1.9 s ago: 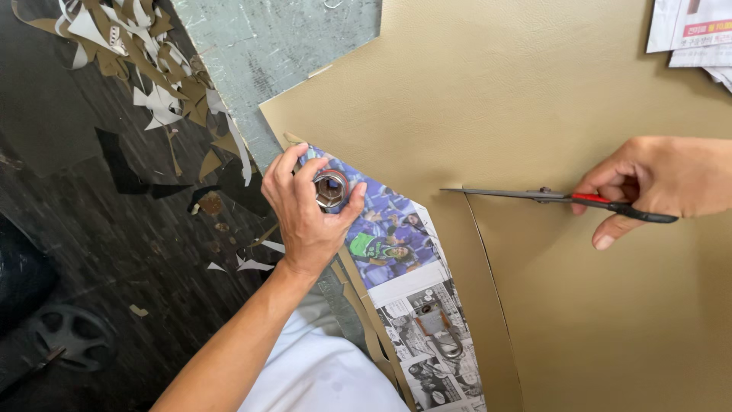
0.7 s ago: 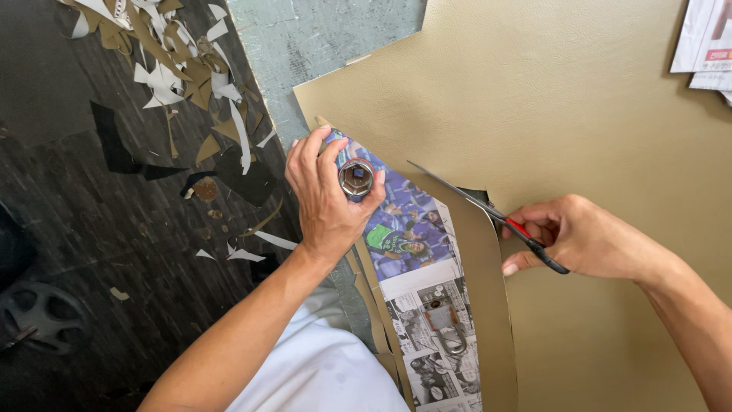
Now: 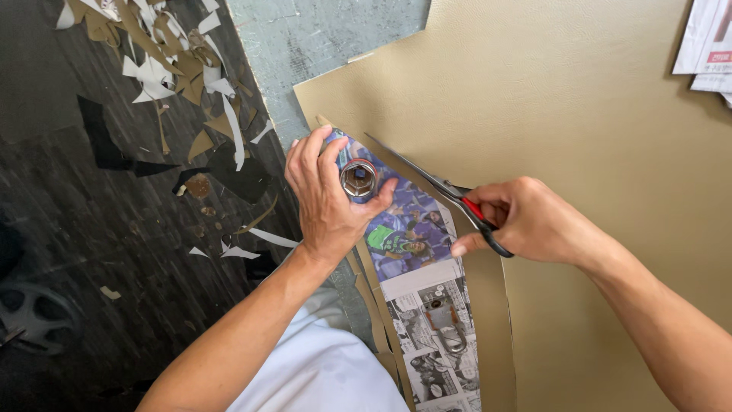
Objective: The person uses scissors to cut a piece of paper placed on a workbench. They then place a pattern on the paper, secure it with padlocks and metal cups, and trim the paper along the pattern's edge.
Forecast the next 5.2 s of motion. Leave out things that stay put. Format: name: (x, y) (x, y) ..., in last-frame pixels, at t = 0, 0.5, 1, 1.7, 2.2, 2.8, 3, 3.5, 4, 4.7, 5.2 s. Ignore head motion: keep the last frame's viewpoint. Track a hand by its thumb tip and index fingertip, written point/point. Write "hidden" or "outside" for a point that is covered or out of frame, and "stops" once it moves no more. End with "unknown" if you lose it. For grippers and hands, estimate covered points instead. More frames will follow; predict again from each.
red and black scissors: (452, 192) (423, 174) (378, 142) (470, 248) (482, 411) outside outside outside outside outside outside
metal socket cup: (358, 179) (344, 172) (346, 175) (379, 240) (432, 308) outside outside stops
silver long-shackle padlock: (444, 324) (444, 324) (444, 324) (444, 324) (444, 324) (444, 324) (444, 324) (444, 324) (444, 324) (430, 311) (436, 286)
left hand: (394, 183)/(340, 139) (392, 181)/(338, 134) (389, 185)/(337, 140) (375, 186)/(337, 152) (415, 235)/(420, 219) outside outside (410, 314)/(425, 303) (295, 267)/(260, 243) (412, 338)/(433, 328) (402, 299)/(438, 306)
right hand: (456, 251)/(478, 230) (424, 231)/(438, 204) (392, 208)/(419, 184) (431, 306)/(455, 253) (458, 408)/(461, 404) outside outside outside outside (396, 400)/(419, 397) (405, 399)/(428, 397)

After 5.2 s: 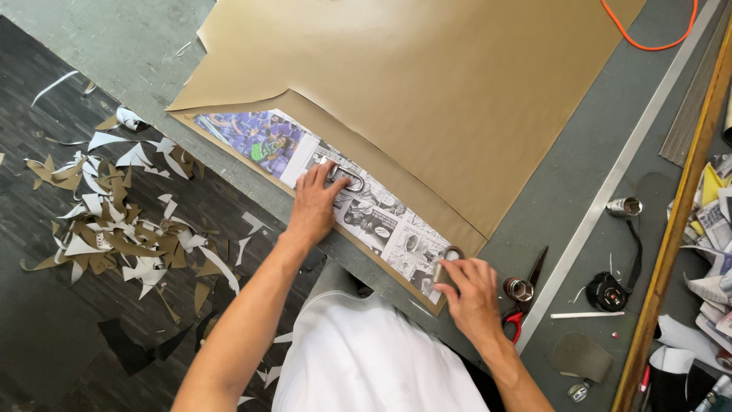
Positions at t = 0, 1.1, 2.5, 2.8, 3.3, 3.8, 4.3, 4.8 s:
silver long-shackle padlock: (341, 177) (530, 237) (540, 227) hidden hidden hidden hidden hidden
brass padlock: (447, 268) (492, 300) (499, 257) stops
newspaper pattern: (315, 166) (315, 166) (391, 91) (383, 156) (299, 81) outside outside outside
tapered tan piece with white back: (343, 167) (343, 167) (359, 137) (380, 172) (353, 98) stops
white pencil: (587, 315) (587, 315) (590, 311) (610, 326) (350, 180) (329, 151) (328, 135) (324, 155)
left hand: (325, 203)/(347, 181) (527, 248)/(537, 231) outside (262, 113)/(255, 119) (227, 9)/(228, 3) (113, 13)/outside (306, 155)/(318, 93) (293, 170)/(318, 95)
right hand: (437, 287)/(442, 260) (478, 306)/(492, 284) (585, 316)/(598, 306) (607, 294)/(608, 303) (345, 171)/(350, 159) (318, 141)/(319, 134) (317, 130)/(319, 123) (315, 146)/(318, 142)

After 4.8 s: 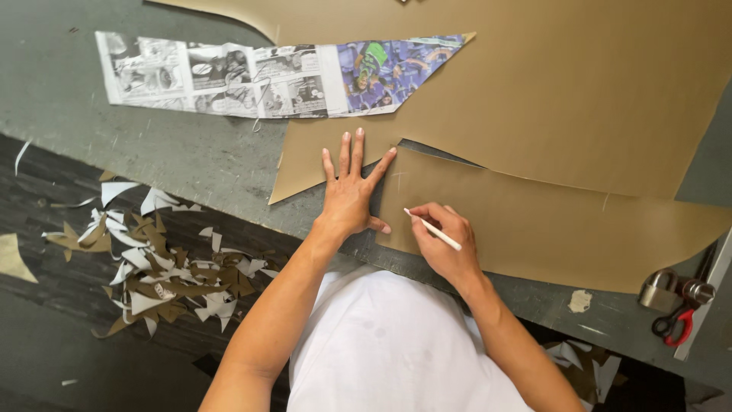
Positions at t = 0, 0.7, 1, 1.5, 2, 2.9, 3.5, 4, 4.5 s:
newspaper pattern: (274, 80) (274, 80) (274, 80) (274, 80) (274, 80) (465, 80) outside outside hidden
tapered tan piece with white back: (538, 229) (538, 229) (538, 229) (538, 229) (538, 229) (538, 229) (502, 210) (509, 221) (541, 216)
white pencil: (433, 230) (488, 224) (493, 228) (517, 234) (522, 250) (580, 170) outside outside outside
left hand: (385, 235)/(393, 150) (378, 240)/(383, 154) (379, 238)/(384, 150) (379, 241)/(383, 152) (369, 178)/(348, 126) (504, 172)/(513, 131) (509, 241)/(508, 212) (523, 271)/(505, 239) (592, 274)/(594, 262)
right hand: (416, 217)/(415, 209) (474, 209)/(475, 198) (475, 210)/(478, 202) (497, 218)/(495, 210) (501, 232)/(499, 222) (511, 176)/(536, 136) outside outside outside

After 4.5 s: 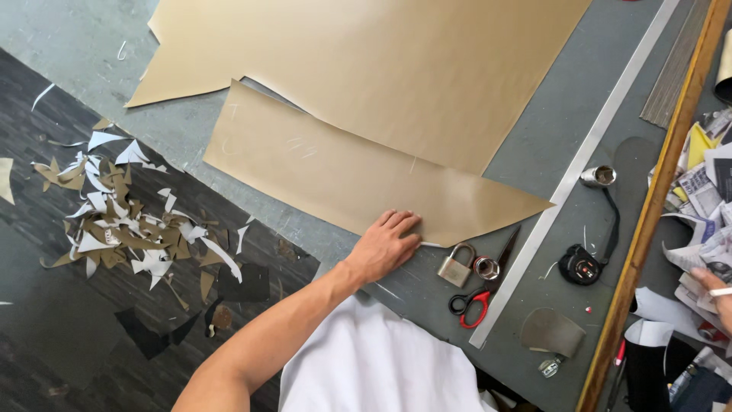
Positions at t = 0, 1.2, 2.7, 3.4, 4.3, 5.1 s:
tapered tan piece with white back: (360, 177) (386, 22) (276, 35) (278, 33) (273, 32) (279, 35)
white pencil: (721, 292) hidden (407, 153) stops
left hand: (416, 250)/(418, 239) (187, 47)/(186, 45) (168, 46)/(147, 16) (165, 46)/(140, 16) (162, 43)/(144, 20) (170, 46)/(153, 23)

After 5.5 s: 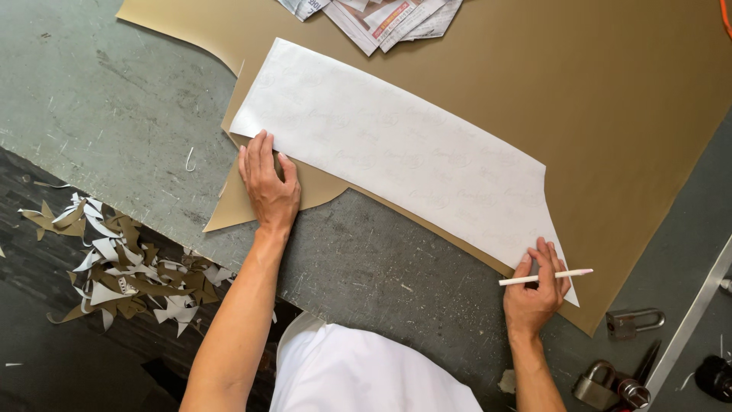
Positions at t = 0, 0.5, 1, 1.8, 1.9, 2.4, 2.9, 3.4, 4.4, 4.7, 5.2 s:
white pencil: (546, 277) (538, 280) (535, 270) (525, 271) (525, 269) (524, 268) (526, 268) (527, 271) (529, 264) (530, 265) (533, 268)
left hand: (284, 156)/(270, 135) (292, 159)/(276, 133) (292, 158)/(276, 135) (312, 168)/(301, 137) (312, 168)/(301, 138) (313, 167)/(301, 139) (311, 167)/(298, 140) (314, 163)/(301, 137) (314, 163)/(305, 133) (309, 159)/(301, 130) (308, 158)/(296, 131)
right hand: (527, 259)/(530, 251) (519, 259)/(523, 250) (515, 253)/(518, 245) (501, 253)/(509, 242) (501, 253)/(509, 243) (500, 253)/(507, 241) (503, 250)/(510, 239) (503, 253)/(508, 245) (508, 246)/(511, 239) (510, 246)/(512, 241) (512, 250)/(515, 244)

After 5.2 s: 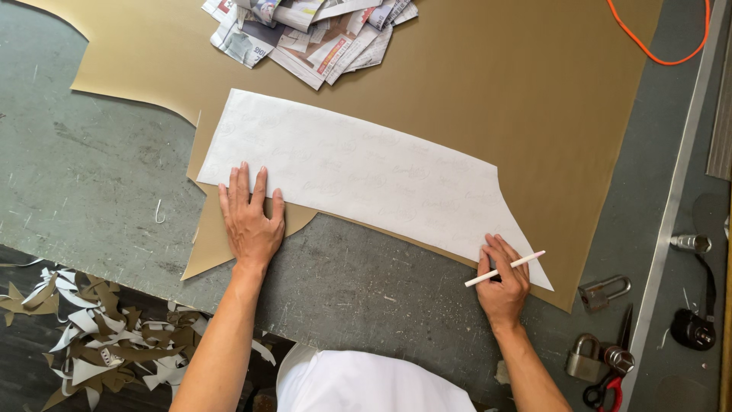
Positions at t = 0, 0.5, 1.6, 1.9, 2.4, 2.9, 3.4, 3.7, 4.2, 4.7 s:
tapered tan piece with white back: (367, 174) (363, 181) (363, 181) (363, 181) (363, 181) (363, 181) (366, 174) (371, 186) stops
large tan sheet: (432, 85) (432, 85) (427, 83) (427, 84) (415, 94) (416, 102) (422, 96) stops
white pencil: (504, 268) (559, 253) (601, 222) (606, 229) (604, 237) (605, 246) (520, 263) (503, 274) stops
left hand: (278, 192)/(263, 169) (235, 194)/(195, 183) (210, 200)/(193, 188) (209, 202)/(198, 194) (210, 213)/(198, 205) (210, 216)/(203, 206) (282, 207)/(267, 189) (288, 210)/(274, 192) stops
right hand: (483, 253)/(484, 247) (537, 235)/(540, 228) (576, 206)/(594, 205) (581, 213)/(602, 208) (579, 221)/(601, 215) (583, 231)/(603, 224) (496, 252)/(515, 229) (480, 264)/(492, 246) stops

